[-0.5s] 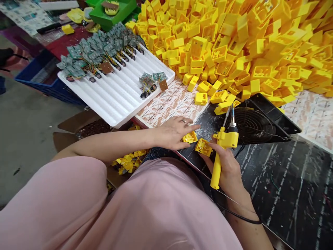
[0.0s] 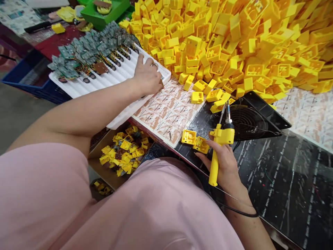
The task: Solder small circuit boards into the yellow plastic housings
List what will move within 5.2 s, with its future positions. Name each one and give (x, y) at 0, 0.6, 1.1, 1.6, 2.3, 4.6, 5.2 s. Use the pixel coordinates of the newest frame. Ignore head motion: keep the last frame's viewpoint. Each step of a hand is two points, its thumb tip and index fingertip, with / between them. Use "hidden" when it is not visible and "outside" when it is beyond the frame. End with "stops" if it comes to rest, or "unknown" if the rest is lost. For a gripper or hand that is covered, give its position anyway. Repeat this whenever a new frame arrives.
yellow soldering gun: (221, 141) (200, 132) (238, 161) (272, 169) (243, 177) (269, 164) (234, 178)
small circuit board with wires: (169, 87) (185, 90) (165, 131) (174, 143) hidden (173, 140) hidden
left hand: (162, 86)/(159, 85) (186, 93)/(180, 89) (167, 120)/(171, 120) (181, 133)/(181, 136) (183, 138)/(181, 141) (180, 128)/(180, 127) (186, 134)/(184, 138)
right hand: (199, 151)/(206, 140) (185, 142)/(187, 132) (215, 160)/(223, 146) (256, 162)/(270, 145) (227, 172)/(242, 160) (309, 166)/(260, 149) (219, 173)/(240, 167)

